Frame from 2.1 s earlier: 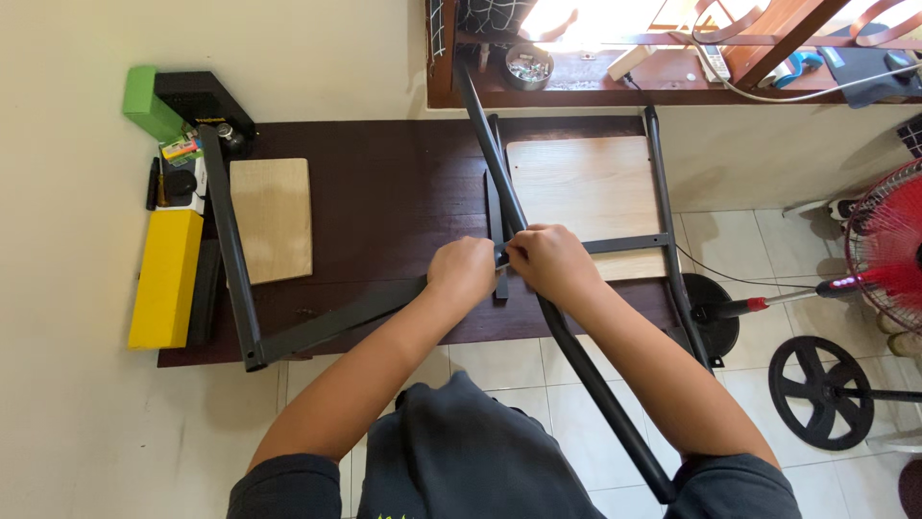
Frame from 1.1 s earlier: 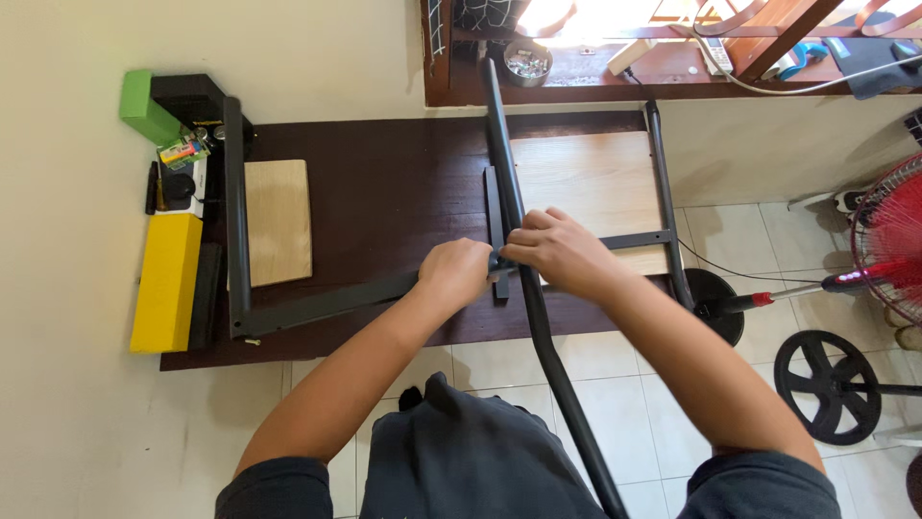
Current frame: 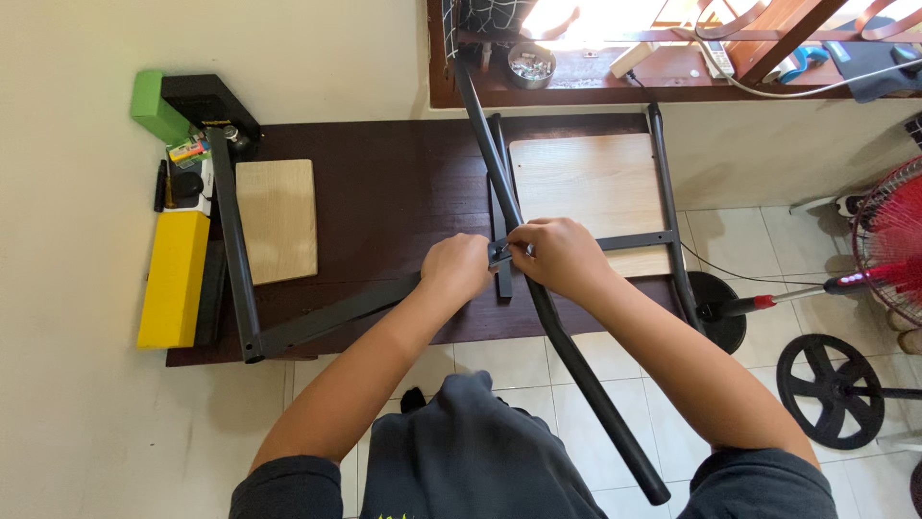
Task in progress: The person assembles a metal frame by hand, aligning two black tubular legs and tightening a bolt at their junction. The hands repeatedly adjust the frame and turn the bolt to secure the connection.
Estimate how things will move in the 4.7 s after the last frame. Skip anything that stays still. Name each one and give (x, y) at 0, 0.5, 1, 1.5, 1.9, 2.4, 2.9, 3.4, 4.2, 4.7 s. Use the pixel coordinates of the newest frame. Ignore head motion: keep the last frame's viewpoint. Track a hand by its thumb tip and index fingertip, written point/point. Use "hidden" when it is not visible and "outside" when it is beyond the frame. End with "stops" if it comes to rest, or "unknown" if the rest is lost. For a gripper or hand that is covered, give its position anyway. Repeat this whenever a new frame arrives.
black metal frame with two tubular legs and a flat crossbar: (389, 293) (394, 296) (403, 306) (386, 293) (377, 293) (382, 291) (385, 294) (391, 299) (405, 302) (383, 294)
small silver hex key: (507, 245) (512, 245) (506, 247) (501, 249) (503, 251) (505, 254) (507, 256) (508, 252) (500, 258) (495, 262)
left hand: (494, 268)/(481, 267) (499, 268)/(485, 265) (503, 267)/(492, 265) (491, 276)/(481, 263) (486, 291)/(476, 283) (486, 289)/(482, 280) (491, 279)/(481, 277) (494, 277)/(486, 270) (497, 261)/(491, 257) (490, 284)/(481, 274)
right hand: (512, 249)/(512, 242) (519, 249)/(520, 246) (519, 253)/(527, 250) (519, 260)/(504, 248) (517, 277)/(496, 266) (513, 256)/(498, 254) (512, 261)/(512, 254) (514, 254)/(518, 251) (518, 262)/(520, 250) (519, 272)/(496, 258)

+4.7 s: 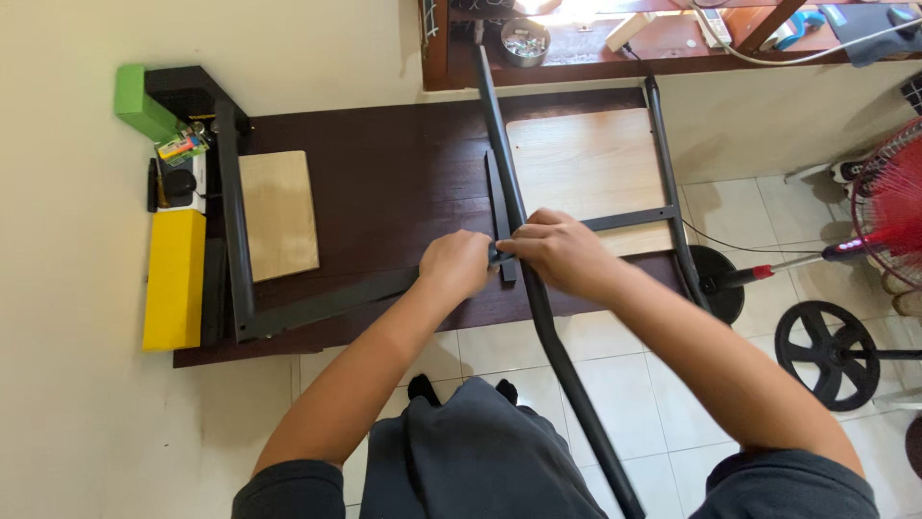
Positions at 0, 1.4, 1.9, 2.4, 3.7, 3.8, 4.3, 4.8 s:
black metal frame with two tubular legs and a flat crossbar: (386, 285) (393, 290) (391, 290) (400, 301) (386, 284) (386, 287) (384, 286) (396, 292)
small silver hex key: (498, 248) (516, 248) (512, 248) hidden hidden hidden hidden (516, 244)
right hand: (523, 257)/(499, 244) (524, 254)/(523, 245) (516, 250)/(520, 245) (525, 243)/(533, 245) (524, 259)/(518, 254) (519, 262)/(521, 258) (521, 221)/(506, 212) (523, 250)/(524, 244)

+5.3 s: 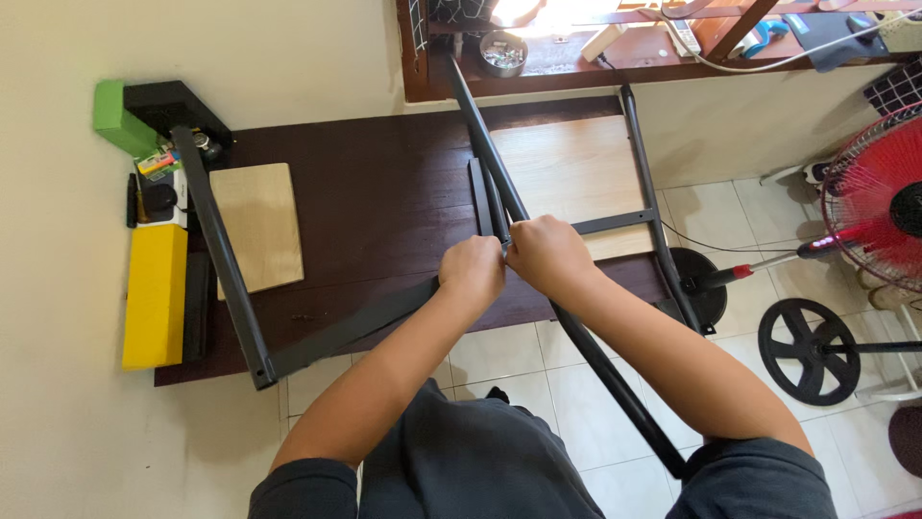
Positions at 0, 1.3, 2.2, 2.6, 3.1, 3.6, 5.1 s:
black metal frame with two tubular legs and a flat crossbar: (398, 306) (376, 286) (385, 294) (380, 294) (384, 296) (384, 296) (372, 297)
left hand: (488, 266)/(490, 269) (477, 276)/(472, 273) (481, 263)/(470, 259) (476, 267)/(469, 267) (469, 265)/(469, 264) (499, 267)/(474, 247) (480, 283)/(470, 274)
right hand: (518, 247)/(526, 253) (502, 261)/(501, 261) (501, 240)/(502, 233) (499, 244)/(501, 239) (502, 247)/(505, 241) (503, 248)/(509, 242) (512, 264)/(490, 258)

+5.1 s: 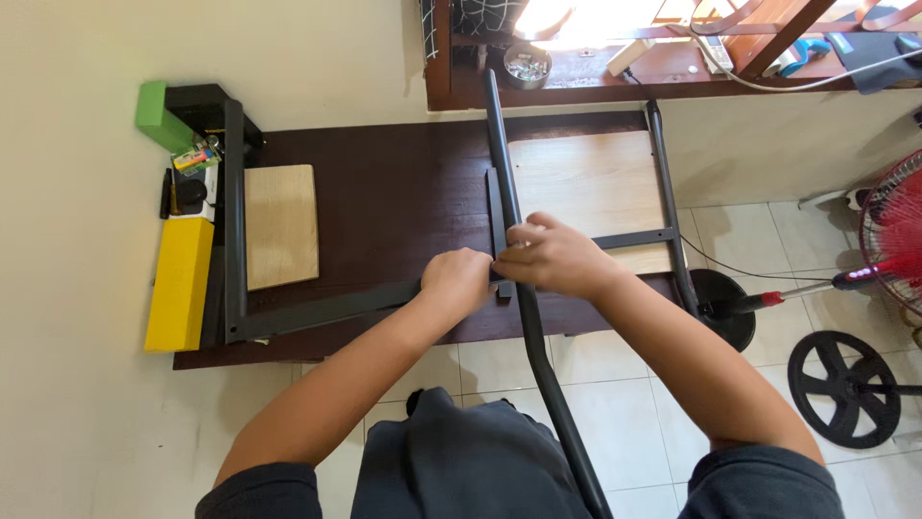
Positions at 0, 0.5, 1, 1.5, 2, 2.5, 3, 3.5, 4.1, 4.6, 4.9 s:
black metal frame with two tubular legs and a flat crossbar: (383, 297) (385, 298) (389, 296) (391, 296) (390, 295) (385, 292) (384, 291) (393, 293) (405, 306) (392, 293) (387, 281)
small silver hex key: hidden hidden hidden (491, 252) (494, 255) (497, 257) (501, 260) (516, 263) (521, 261) (511, 252) (506, 262)
left hand: (491, 290)/(481, 280) (489, 288)/(481, 279) (497, 285)/(486, 277) (499, 286)/(487, 274) (499, 289)/(487, 277) (493, 284)/(481, 277) (491, 291)/(478, 282) (498, 287)/(490, 279) (502, 279)/(502, 282) (499, 276)/(488, 268) (497, 287)/(484, 275)
right hand: (522, 273)/(500, 265) (498, 274)/(495, 261) (499, 266)/(509, 253) (498, 267)/(496, 246) (513, 268)/(496, 260) (505, 272)/(502, 265) (505, 260)/(504, 254) (523, 270)/(528, 271) (528, 274)/(535, 278) (528, 276)/(517, 253) (533, 277)/(511, 259)

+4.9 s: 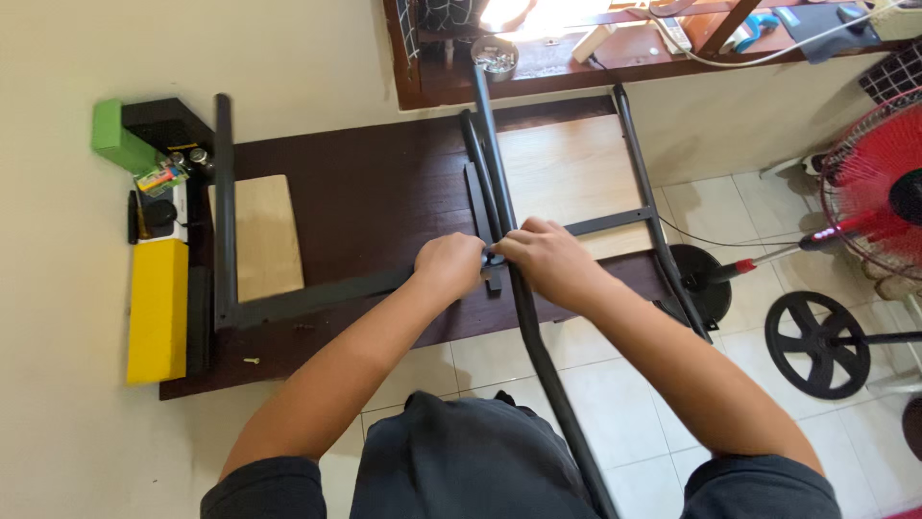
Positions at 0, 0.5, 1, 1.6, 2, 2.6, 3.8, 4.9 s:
black metal frame with two tubular legs and a flat crossbar: (375, 283) (370, 288) (377, 289) (392, 290) (398, 298) (365, 292) (385, 298) (382, 292)
small silver hex key: (491, 252) (495, 244) (499, 236) (514, 244) (502, 246) (483, 250) (502, 240) (498, 241)
left hand: (484, 279)/(471, 268) (480, 274)/(466, 269) (485, 277)/(475, 270) (486, 267)/(486, 265) (492, 259)/(492, 263) (476, 275)/(464, 267) (489, 268)/(477, 262) (489, 270)/(476, 263)
right hand: (519, 264)/(496, 249) (486, 260)/(487, 258) (498, 235)/(498, 231) (516, 246)/(527, 250) (516, 246)/(524, 249) (498, 259)/(483, 248) (506, 247)/(513, 245) (513, 259)/(504, 244)

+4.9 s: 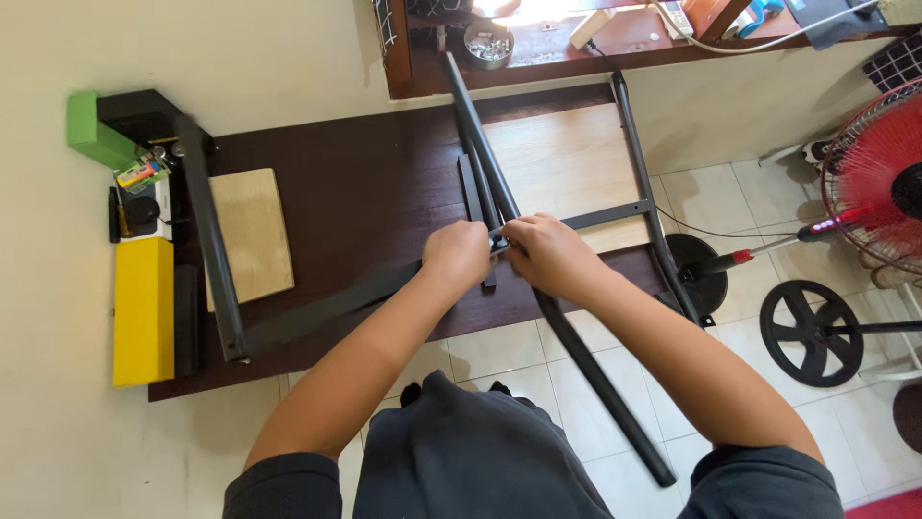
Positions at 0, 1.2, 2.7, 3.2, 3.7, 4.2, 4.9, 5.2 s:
left hand: (488, 263)/(476, 256) (484, 271)/(473, 263) (491, 253)/(484, 250) (479, 273)/(467, 262) (479, 270)/(467, 262) (469, 254)/(467, 254) (469, 260)/(461, 250) (485, 274)/(477, 248)
right hand: (513, 252)/(504, 237) (502, 230)/(500, 222) (514, 246)/(520, 243) (515, 256)/(503, 246) (494, 251)/(492, 248) (503, 246)/(504, 239) (499, 247)/(500, 248) (504, 241)/(500, 246)

